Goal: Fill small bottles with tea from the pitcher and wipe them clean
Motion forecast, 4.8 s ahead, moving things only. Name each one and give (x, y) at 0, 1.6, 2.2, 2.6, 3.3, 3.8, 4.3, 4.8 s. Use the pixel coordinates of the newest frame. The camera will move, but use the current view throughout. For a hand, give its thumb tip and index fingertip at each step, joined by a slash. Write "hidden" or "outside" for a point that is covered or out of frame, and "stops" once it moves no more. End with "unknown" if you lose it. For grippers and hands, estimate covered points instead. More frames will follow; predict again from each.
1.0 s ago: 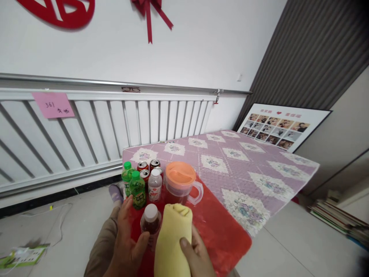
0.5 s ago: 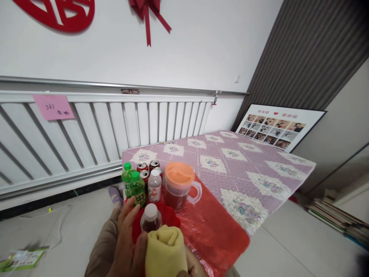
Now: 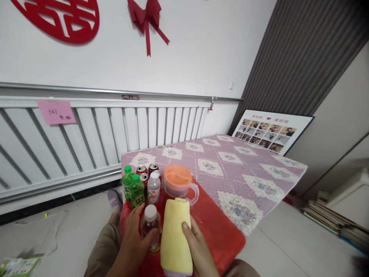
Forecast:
rolled yellow cloth: (176, 237) (178, 225) (179, 227) (175, 231) (175, 235) (180, 230) (179, 235) (178, 233)
right hand: (182, 219)/(181, 209) (186, 216)/(177, 208) (183, 216)/(176, 210) (178, 219)/(171, 213) (175, 220)/(171, 212) (183, 215)/(176, 208) stops

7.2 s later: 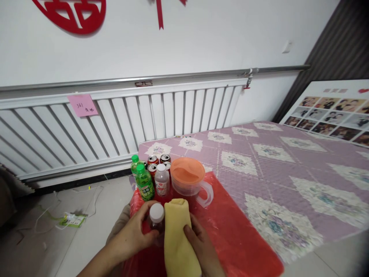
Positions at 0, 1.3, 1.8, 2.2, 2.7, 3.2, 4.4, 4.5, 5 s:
rolled yellow cloth: (180, 239) (182, 237) (180, 237) (177, 241) (184, 235) (182, 236) (157, 234) (169, 231) (168, 203)
right hand: (184, 222)/(179, 211) (186, 221)/(182, 209) (181, 222)/(181, 211) (183, 224)/(179, 212) (187, 219)/(185, 209) (185, 220)/(182, 210) (162, 216)/(156, 199) (171, 210)/(166, 198) (175, 216)/(181, 188)

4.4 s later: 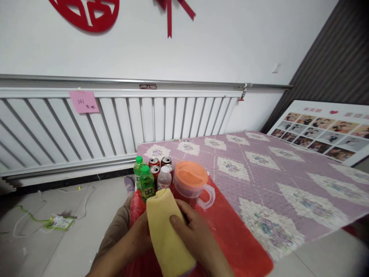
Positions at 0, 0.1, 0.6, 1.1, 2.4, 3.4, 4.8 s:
rolled yellow cloth: (168, 234) (178, 231) (178, 204) (163, 239) (177, 251) (175, 246) (179, 236)
small white-capped tea bottle: (159, 221) (159, 221) (165, 229) hidden (162, 221) (158, 220) (157, 218)
right hand: (172, 217)/(166, 201) (180, 211)/(174, 200) (185, 217)/(191, 190) (166, 248)/(160, 235) (184, 257)/(176, 244) (174, 250)/(173, 243) (189, 243)/(181, 232)

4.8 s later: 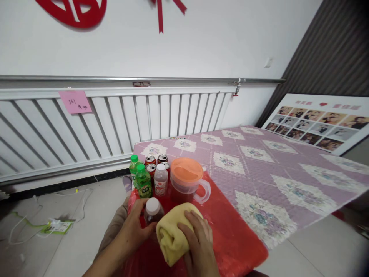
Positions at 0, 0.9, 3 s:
rolled yellow cloth: (176, 231) (165, 243) (168, 236)
right hand: (185, 237)/(177, 227) (164, 247)/(163, 239) (171, 236)/(165, 230)

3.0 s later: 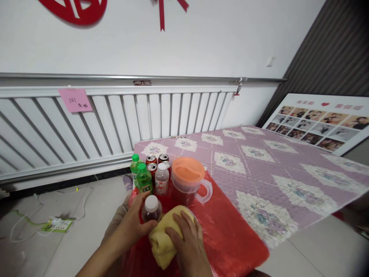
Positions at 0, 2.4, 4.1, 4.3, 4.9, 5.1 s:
rolled yellow cloth: (170, 235) (213, 239) (147, 200) (155, 208) (171, 223) (171, 234)
right hand: (173, 235)/(166, 230) (177, 176)/(172, 196) (159, 211)/(147, 193) (169, 218)/(160, 196) (175, 209)/(172, 201) (173, 221)/(172, 209)

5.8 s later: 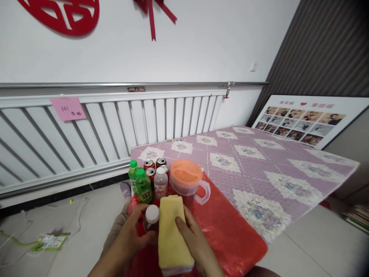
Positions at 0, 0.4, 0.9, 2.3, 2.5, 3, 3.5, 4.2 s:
rolled yellow cloth: (174, 235) (175, 244) (173, 231) (174, 236) (175, 239) (173, 227) (175, 241) (175, 230)
right hand: (176, 214)/(174, 201) (177, 226)/(176, 210) (179, 210)/(180, 194) (176, 218)/(174, 206) (176, 222)/(175, 208) (177, 207)/(174, 197) (176, 222)/(176, 211) (177, 210)/(173, 204)

